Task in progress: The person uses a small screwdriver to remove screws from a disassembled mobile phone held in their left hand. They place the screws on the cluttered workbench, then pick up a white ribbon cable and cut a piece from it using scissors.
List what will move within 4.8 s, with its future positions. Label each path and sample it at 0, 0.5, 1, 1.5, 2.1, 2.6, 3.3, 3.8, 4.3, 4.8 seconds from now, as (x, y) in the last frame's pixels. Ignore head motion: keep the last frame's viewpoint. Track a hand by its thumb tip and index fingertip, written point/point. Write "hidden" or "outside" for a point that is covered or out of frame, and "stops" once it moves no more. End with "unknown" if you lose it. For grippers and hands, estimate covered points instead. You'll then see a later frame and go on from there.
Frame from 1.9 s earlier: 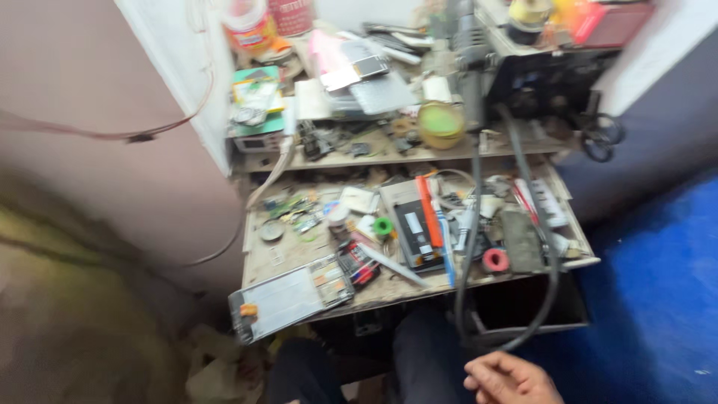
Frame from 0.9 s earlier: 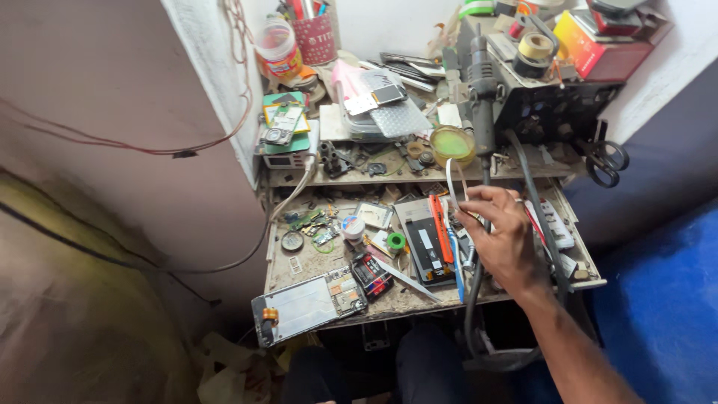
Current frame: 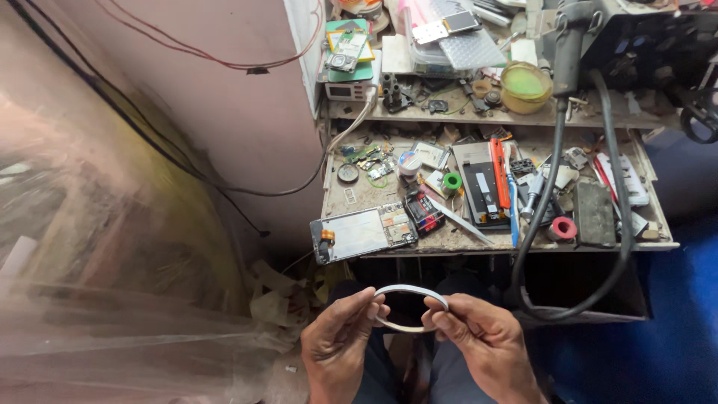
thin white tape roll: (408, 309) (425, 330) (422, 345) (423, 344) (422, 338) (423, 357) (428, 347) (428, 340) (426, 341) (405, 368)
left hand: (376, 313)/(374, 291) (398, 331)/(397, 314) (407, 334)/(410, 314) (404, 336)/(407, 316) (397, 341)/(408, 322) (403, 339)/(412, 322) (408, 330)/(405, 320) (411, 336)/(389, 294) (401, 338)/(399, 327) (388, 322)/(390, 310)
right hand: (441, 318)/(430, 301) (451, 316)/(434, 302) (434, 326)/(416, 314) (427, 329)/(415, 320) (428, 345)/(424, 328) (431, 335)/(419, 326) (443, 315)/(425, 310) (447, 312)/(431, 309) (446, 308)/(428, 307) (415, 348)/(398, 356)

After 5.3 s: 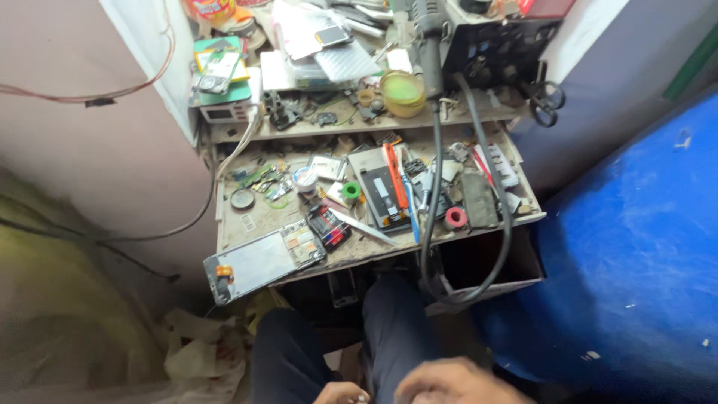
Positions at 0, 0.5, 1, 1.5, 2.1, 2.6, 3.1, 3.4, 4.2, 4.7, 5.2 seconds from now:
thin white tape roll: hidden hidden outside outside outside outside hidden hidden (384, 303) (461, 154) (455, 165)
black-handled scissors: (542, 101) (535, 99) (570, 195) outside outside outside (568, 141) (558, 114) (521, 100) (521, 100) hidden
short white tape strip: hidden hidden hidden hidden hidden hidden hidden hidden (392, 277) (309, 285) (310, 305)
right hand: (434, 395)/(424, 400) (540, 99)/(555, 100) (609, 236)/(597, 223) outside outside outside/(561, 392) (580, 134)/(568, 144) (583, 103)/(563, 119) (413, 321)/(402, 318) (433, 206)/(438, 185) (338, 290)/(337, 297)

